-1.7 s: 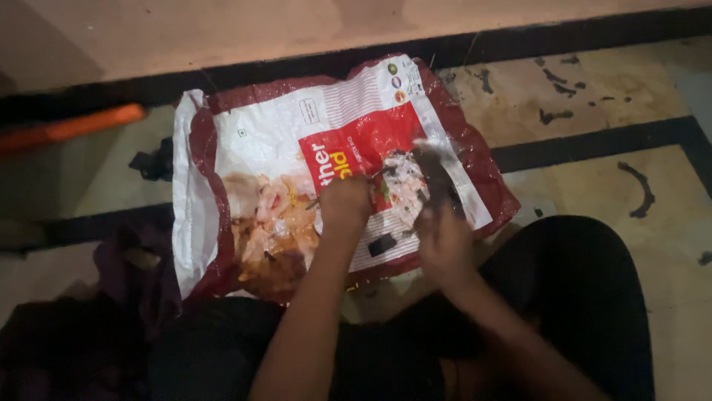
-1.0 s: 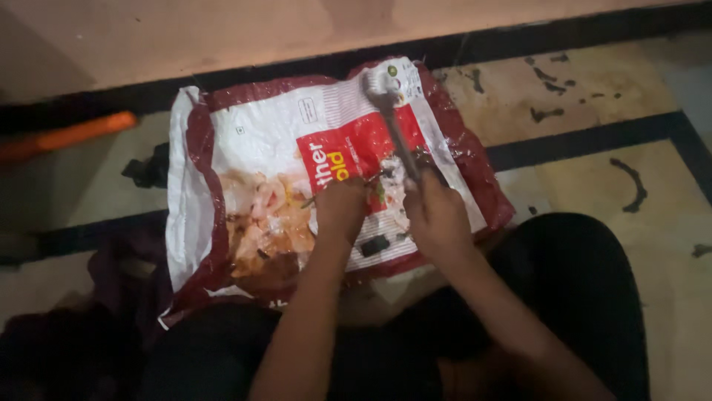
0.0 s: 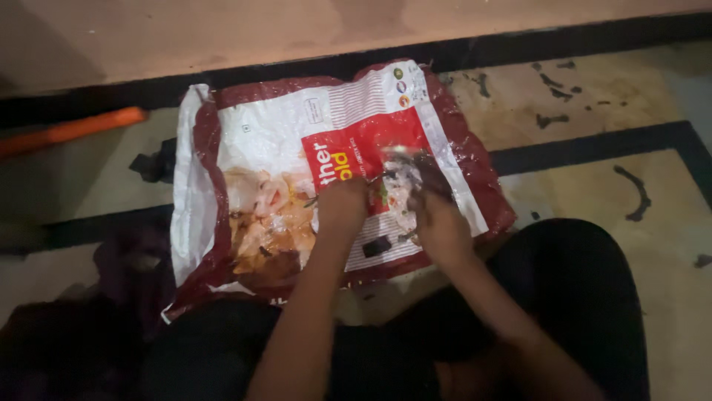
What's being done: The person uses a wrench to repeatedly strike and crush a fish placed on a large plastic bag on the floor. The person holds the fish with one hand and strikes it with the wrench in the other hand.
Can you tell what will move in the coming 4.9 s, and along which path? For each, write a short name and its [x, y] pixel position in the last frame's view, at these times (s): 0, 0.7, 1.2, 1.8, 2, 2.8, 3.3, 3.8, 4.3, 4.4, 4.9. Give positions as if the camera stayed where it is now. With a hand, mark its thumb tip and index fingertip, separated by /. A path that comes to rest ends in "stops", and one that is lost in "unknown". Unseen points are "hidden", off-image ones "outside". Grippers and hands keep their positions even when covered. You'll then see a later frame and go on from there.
metal open-end wrench: [429, 180] [399, 137] [426, 133] [490, 130] [439, 166] [470, 139] [438, 124] [393, 142] [397, 150] [412, 182] [469, 128]
left hand: [367, 194]/[366, 196] [364, 197]/[361, 198] [373, 193]/[363, 197] [365, 200]/[367, 196] [365, 199]/[371, 194] [355, 187]/[348, 197] [353, 204]/[351, 204] [354, 203]/[352, 202] [360, 197]/[356, 203] [359, 197]/[356, 203] [363, 187]/[356, 193]
right hand: [418, 203]/[420, 197] [417, 197]/[421, 196] [423, 191]/[422, 186] [484, 183]/[469, 182] [434, 205]/[433, 206] [472, 174]/[465, 186] [456, 177]/[454, 174] [415, 197]/[419, 200] [409, 205]/[413, 207] [406, 219]/[407, 214] [467, 162]/[466, 166]

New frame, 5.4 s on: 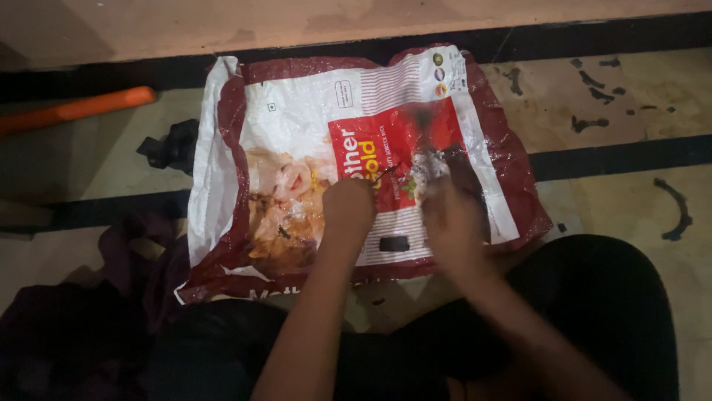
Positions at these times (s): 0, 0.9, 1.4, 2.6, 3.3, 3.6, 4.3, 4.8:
metal open-end wrench: [428, 162] [416, 167] [458, 119] [420, 126] [397, 190] [423, 132] [478, 119] [467, 122]
thin dark curved strip (fish): [374, 184] [379, 174] [387, 167] [377, 176] [377, 180] [385, 181] [379, 156] [372, 165]
left hand: [365, 192]/[363, 193] [366, 188]/[366, 190] [377, 177]/[372, 183] [364, 189]/[364, 193] [366, 195]/[365, 199] [367, 192]/[365, 193] [369, 173]/[364, 157] [373, 185]/[367, 170]
right hand: [432, 195]/[435, 193] [416, 198]/[419, 196] [460, 164]/[463, 167] [433, 182]/[436, 187] [413, 218]/[416, 213] [440, 180]/[444, 180] [476, 153]/[474, 165] [439, 173]/[434, 171]

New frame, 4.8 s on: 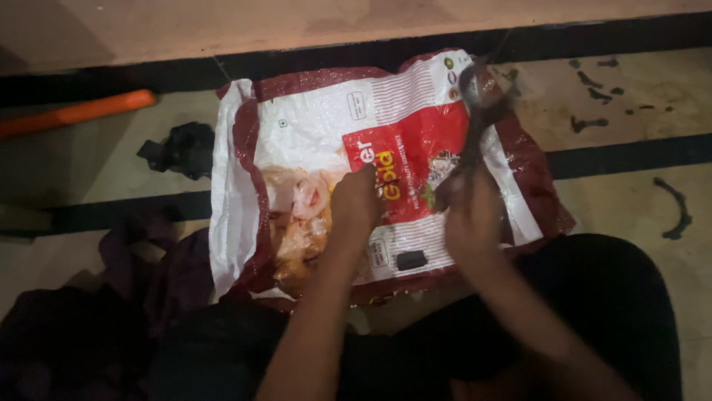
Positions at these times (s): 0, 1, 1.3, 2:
metal open-end wrench: [476, 134] [403, 188] [440, 148] [464, 133]
thin dark curved strip (fish): [378, 176] [386, 211] [395, 214] [385, 189]
left hand: [380, 196]/[373, 180] [386, 219]/[371, 216] [380, 223]/[376, 210] [377, 195]/[379, 194]
right hand: [450, 185]/[444, 183] [420, 212]/[423, 211] [446, 181]/[445, 186] [461, 166]/[457, 183]

